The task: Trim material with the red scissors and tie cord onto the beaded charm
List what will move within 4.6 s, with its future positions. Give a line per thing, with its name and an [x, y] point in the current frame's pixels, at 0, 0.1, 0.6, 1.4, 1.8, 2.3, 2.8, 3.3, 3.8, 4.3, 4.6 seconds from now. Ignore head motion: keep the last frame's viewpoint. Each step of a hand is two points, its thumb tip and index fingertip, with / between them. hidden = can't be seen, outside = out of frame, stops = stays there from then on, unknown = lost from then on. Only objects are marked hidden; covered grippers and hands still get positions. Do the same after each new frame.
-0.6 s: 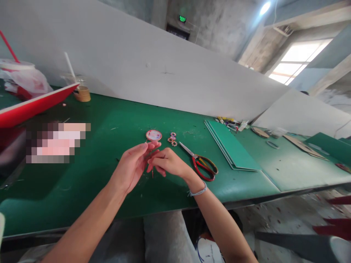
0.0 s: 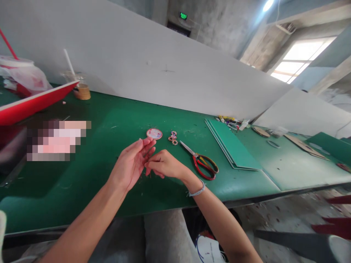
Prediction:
thin red cord strands: [146, 165] [146, 165] [149, 165] [152, 154] [148, 167] [149, 165] [150, 163] [156, 162] [156, 160] [155, 148] [153, 149]
left hand: [144, 139]/[148, 141] [144, 139]/[148, 141] [147, 141]/[152, 144] [147, 142]/[151, 144] [148, 142]/[151, 144] [148, 142]/[150, 145] [143, 140]/[143, 142] [148, 142]/[149, 146] [157, 150]/[157, 153] [155, 147]/[155, 153] [150, 144]/[151, 150]
right hand: [146, 165]/[147, 176] [145, 167]/[147, 177] [149, 158]/[154, 166] [160, 149]/[166, 158] [160, 153]/[165, 160] [159, 156]/[165, 163] [151, 162]/[160, 167] [163, 147]/[170, 155] [158, 146]/[155, 147] [158, 143]/[157, 145] [155, 145]/[153, 148]

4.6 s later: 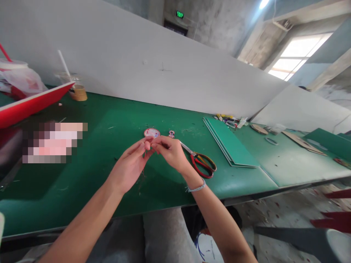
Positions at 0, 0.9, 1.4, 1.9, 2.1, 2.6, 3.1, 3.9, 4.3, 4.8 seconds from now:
thin red cord strands: [150, 148] [145, 165] [151, 163] [150, 160] [149, 158] [144, 166] [144, 162] [143, 162] [147, 164] [152, 160]
left hand: [146, 143]/[148, 150] [140, 140]/[143, 146] [150, 148]/[150, 155] [149, 145]/[150, 152] [145, 142]/[146, 149] [139, 138]/[141, 142] [135, 137]/[136, 140] [134, 138]/[138, 139] [145, 142]/[147, 140] [152, 146]/[151, 141]
right hand: [152, 145]/[150, 148] [149, 167]/[148, 170] [150, 150]/[151, 149] [153, 148]/[155, 150] [149, 149]/[153, 152] [145, 158]/[147, 160] [148, 166]/[149, 168] [146, 169]/[150, 176] [149, 150]/[149, 153] [150, 150]/[151, 152]

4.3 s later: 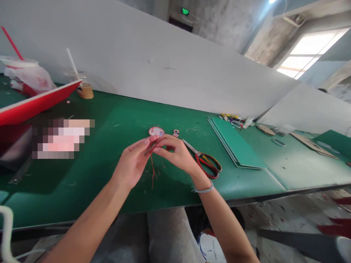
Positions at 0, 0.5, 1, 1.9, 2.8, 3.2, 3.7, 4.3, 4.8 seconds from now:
thin red cord strands: [152, 162] [158, 159] [158, 157] [147, 163] [149, 164] [146, 164] [149, 164] [144, 167] [149, 167]
left hand: [150, 140]/[153, 138] [157, 144]/[156, 139] [156, 144]/[155, 141] [144, 137]/[147, 140] [150, 143]/[154, 145] [151, 141]/[153, 143] [151, 142]/[153, 144] [141, 139]/[143, 139] [145, 140]/[150, 141]
right hand: [154, 148]/[154, 151] [155, 148]/[156, 150] [156, 148]/[158, 152] [151, 164]/[152, 156] [151, 155]/[153, 158] [153, 155]/[156, 162] [147, 158]/[150, 165] [152, 175]/[157, 182] [150, 162]/[155, 172]

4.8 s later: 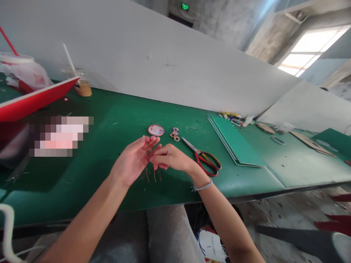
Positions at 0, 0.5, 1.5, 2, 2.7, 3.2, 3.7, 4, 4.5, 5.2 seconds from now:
thin red cord strands: [149, 164] [147, 165] [150, 161] [152, 157] [152, 159] [154, 156] [149, 154] [152, 156] [152, 163] [144, 161]
left hand: [145, 138]/[150, 139] [144, 136]/[147, 139] [155, 141]/[156, 142] [152, 138]/[152, 138] [154, 140]/[153, 141] [154, 140]/[154, 138] [146, 137]/[145, 137] [147, 137]/[146, 138] [153, 141]/[155, 141] [138, 135]/[138, 134]
right hand: [149, 160]/[154, 170] [150, 165]/[152, 173] [143, 159]/[145, 168] [149, 147]/[150, 150] [152, 149]/[153, 151] [154, 150]/[156, 153] [152, 162]/[155, 164] [156, 155]/[159, 160] [155, 153]/[157, 159] [156, 161]/[162, 167]

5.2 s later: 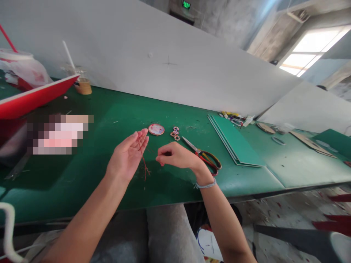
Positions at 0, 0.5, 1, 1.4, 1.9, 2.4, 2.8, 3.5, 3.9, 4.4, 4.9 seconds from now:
thin red cord strands: [144, 160] [152, 160] [153, 159] [146, 157] [146, 157] [152, 157] [152, 157] [153, 151] [152, 157] [152, 159] [152, 161]
left hand: [138, 133]/[138, 133] [153, 141]/[154, 143] [154, 139]/[153, 143] [146, 135]/[145, 136] [140, 133]/[139, 135] [152, 139]/[152, 139] [154, 139]/[154, 138] [155, 140]/[154, 138] [155, 139]/[154, 138] [153, 138]/[151, 138] [152, 137]/[151, 138]
right hand: [156, 160]/[162, 166] [155, 152]/[159, 160] [155, 154]/[161, 161] [155, 157]/[162, 163] [153, 166]/[161, 172] [156, 144]/[159, 152] [148, 149]/[149, 151] [154, 147]/[158, 153] [152, 148]/[158, 157] [152, 148]/[157, 155] [146, 157]/[153, 161]

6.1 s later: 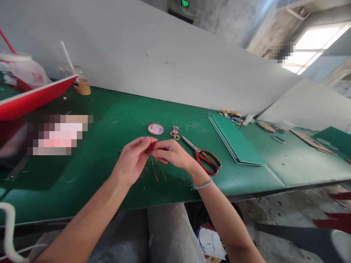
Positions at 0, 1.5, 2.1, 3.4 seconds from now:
left hand: [152, 139]/[151, 140] [149, 136]/[149, 138] [143, 137]/[144, 138] [151, 139]/[150, 138]
right hand: [152, 153]/[159, 159] [148, 155]/[154, 160] [146, 167]/[151, 169] [155, 158]/[155, 162]

